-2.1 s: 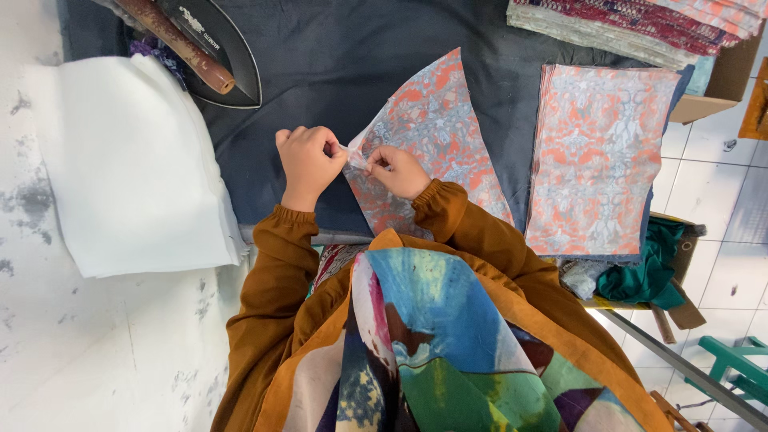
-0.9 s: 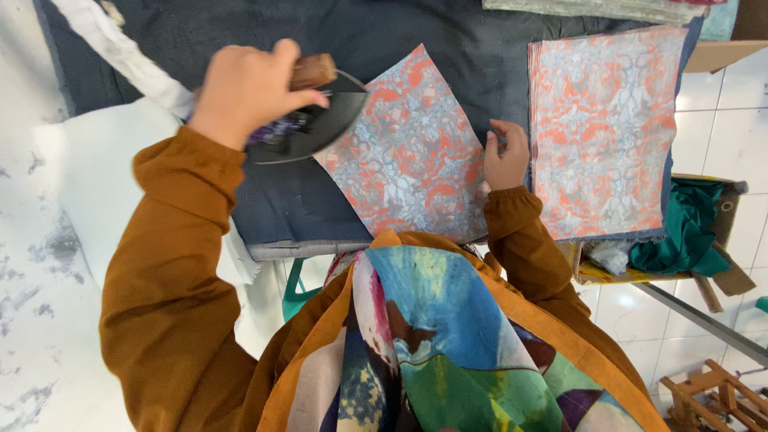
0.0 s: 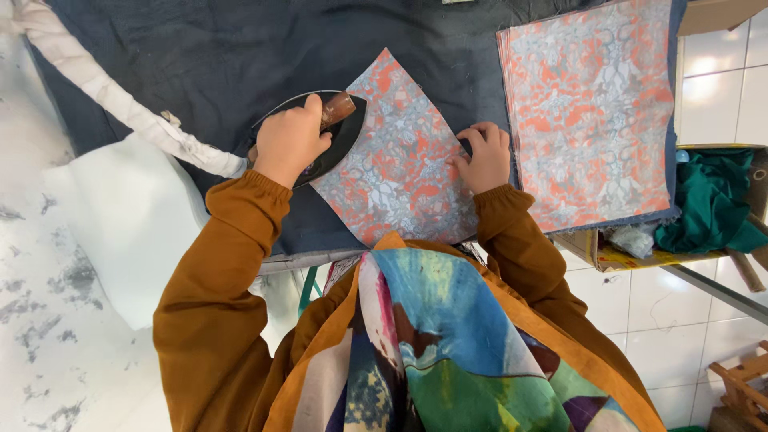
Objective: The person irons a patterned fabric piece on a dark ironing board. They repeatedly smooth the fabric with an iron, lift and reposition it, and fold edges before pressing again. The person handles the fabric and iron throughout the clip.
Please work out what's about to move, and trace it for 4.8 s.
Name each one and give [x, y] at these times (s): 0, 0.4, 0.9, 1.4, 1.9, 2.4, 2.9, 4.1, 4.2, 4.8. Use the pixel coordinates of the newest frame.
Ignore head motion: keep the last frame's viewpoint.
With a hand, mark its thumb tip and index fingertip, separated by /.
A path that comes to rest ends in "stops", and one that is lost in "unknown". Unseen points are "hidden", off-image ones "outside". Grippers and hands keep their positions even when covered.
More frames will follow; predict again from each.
black iron with wooden handle: [306, 136] [246, 126] [125, 140] [125, 140] [125, 140] [125, 140] [125, 140] [125, 140] [125, 140] [131, 130]
coral and gray patterned fabric piece with white backing: [396, 156] [388, 155] [384, 160] [390, 159] [389, 163] [390, 160] [368, 170] [375, 164] [371, 165] [374, 157]
left hand: [325, 127]/[310, 100] [273, 147]/[250, 118] [247, 159]/[225, 144] [314, 190]/[307, 188] [307, 195]/[299, 190] [297, 183]/[294, 187] [284, 201]/[280, 202] [288, 191]/[290, 189] [267, 181]/[267, 176] [143, 138]/[143, 134]
right hand: [450, 157]/[461, 136] [453, 158]/[462, 137] [358, 177]/[352, 164] [323, 172]/[322, 174] [323, 187]/[321, 184] [337, 189]/[339, 186] [327, 191]/[335, 193] [322, 197]/[317, 195] [321, 193]/[312, 184] [291, 194]/[266, 179]

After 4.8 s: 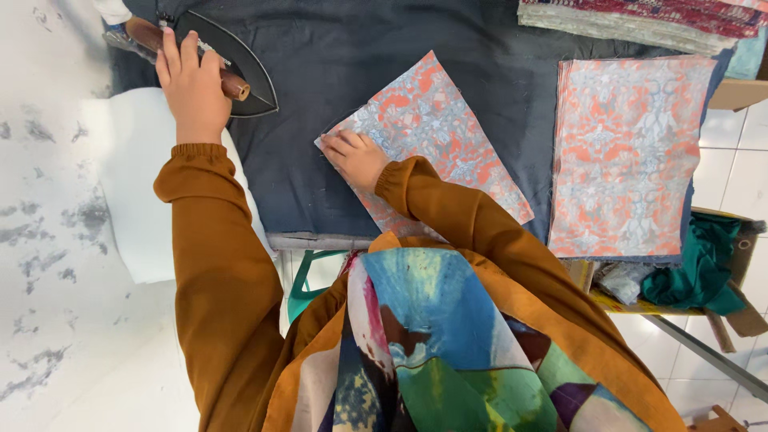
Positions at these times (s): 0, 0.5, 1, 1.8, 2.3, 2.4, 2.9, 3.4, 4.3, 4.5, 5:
black iron with wooden handle: [209, 67] [330, 135] [325, 130] [254, 48] [245, 57] stops
coral and gray patterned fabric piece with white backing: [425, 150] [423, 155] [423, 155] [423, 155] [424, 150] [426, 149] [432, 152] [435, 154] [436, 156] [437, 157] [441, 163]
left hand: [214, 79]/[216, 75] [342, 174]/[346, 112] [343, 155]/[346, 141] [261, 60]/[240, 23] [335, 145]/[328, 140] [328, 141]/[319, 135] [360, 173]/[358, 168] [368, 181]/[358, 170] [345, 167]/[345, 170] [346, 174]/[349, 176] [365, 177]/[363, 176]
right hand: [337, 167]/[320, 147] [501, 150]/[502, 134] [511, 156]/[511, 144] [502, 168]/[501, 157] [395, 171]/[390, 161] [377, 173]/[372, 165] [371, 167]/[367, 172] [373, 176]/[368, 176] [380, 187]/[381, 186] [378, 174]/[378, 176] [371, 176]/[371, 178]

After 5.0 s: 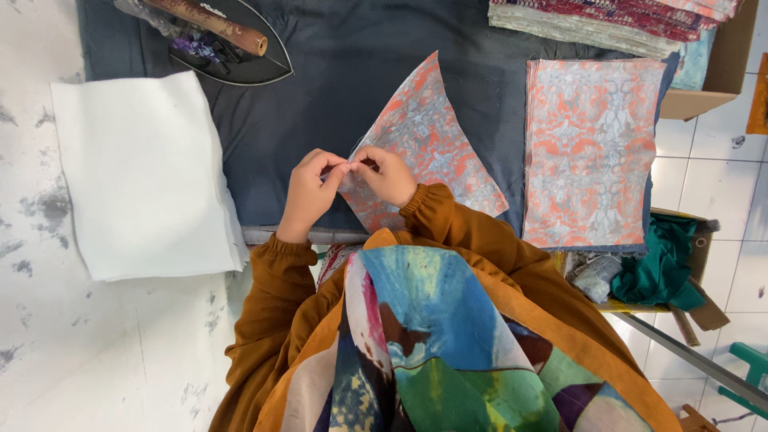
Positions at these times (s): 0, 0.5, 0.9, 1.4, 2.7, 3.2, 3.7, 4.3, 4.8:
coral and gray patterned fabric piece with white backing: [422, 150] [429, 162] [427, 154] [429, 165] [430, 172] [425, 160] [429, 163] stops
right hand: [353, 166]/[353, 168] [353, 172]/[356, 173] [355, 165]/[359, 167] [360, 172]/[363, 174] [357, 176]/[361, 179] [358, 165]/[363, 167] [363, 171]/[367, 170] [362, 170]/[369, 167] [370, 168]/[371, 165]

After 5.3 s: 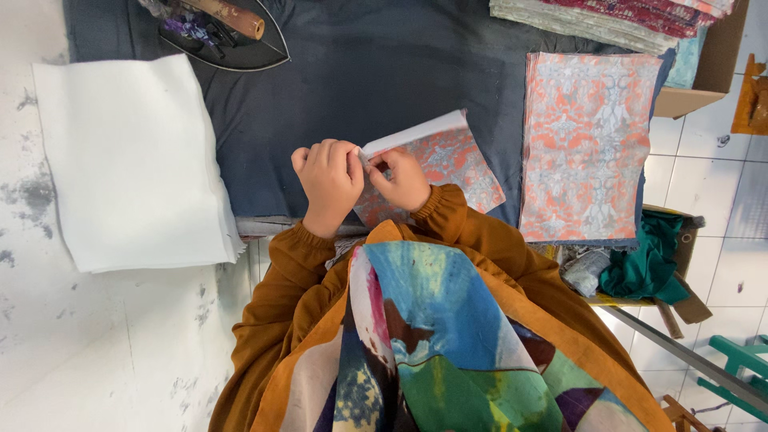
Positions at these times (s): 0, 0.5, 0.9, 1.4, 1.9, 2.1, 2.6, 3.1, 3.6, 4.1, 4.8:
black iron with wooden handle: [223, 25] [223, 25] [223, 25] [223, 25] [223, 25] [250, 23] [442, 130] [386, 100] [348, 43] [373, 98] [351, 106]
coral and gray patterned fabric piece with white backing: [433, 169] [431, 170] [402, 146] [399, 145] [405, 150] [409, 152] [412, 154] [414, 146] [405, 141] [408, 141] [405, 148]
left hand: [353, 149]/[353, 150] [346, 144]/[345, 147] [307, 107]/[303, 100] [300, 134]/[294, 135] [242, 84]/[233, 41] [251, 23]/outside [445, 162]/[468, 91] [379, 119]/[378, 87] [344, 65]/[334, 3] [363, 115]/[362, 91] [346, 126]/[343, 98]
right hand: [369, 169]/[372, 165] [369, 170]/[365, 167] [361, 132]/[341, 113] [356, 129]/[346, 105] [380, 147]/[381, 116] [466, 186]/[467, 169] [478, 200]/[482, 187] [484, 200]/[484, 186] [484, 192]/[482, 180] stops

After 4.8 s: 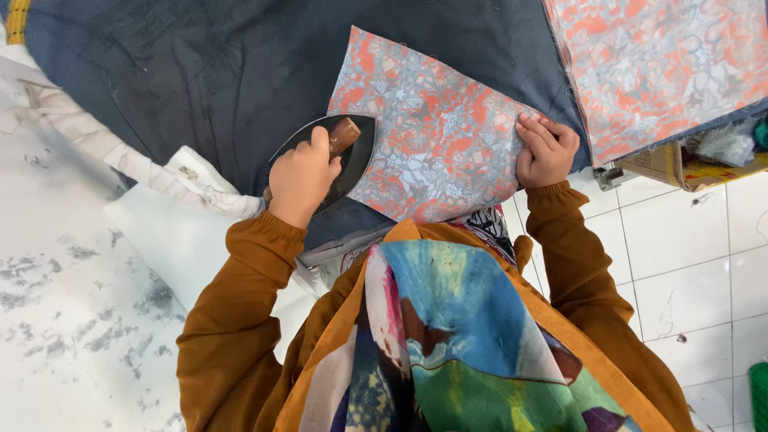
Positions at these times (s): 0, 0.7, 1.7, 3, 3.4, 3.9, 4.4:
black iron with wooden handle: [322, 163] [173, 66] [65, 160] stops
coral and gray patterned fabric piece with white backing: [415, 134] [408, 118] [446, 228] outside outside [582, 355] [338, 194]
left hand: [339, 160]/[319, 140] [206, 72]/[152, 34] [389, 304]/[398, 243] outside outside outside/[417, 406] outside/[216, 395]
right hand: [532, 145]/[520, 127] [528, 146]/[517, 131] [516, 228]/[534, 211] outside outside [512, 376]/[568, 403] [591, 142]/[581, 122]

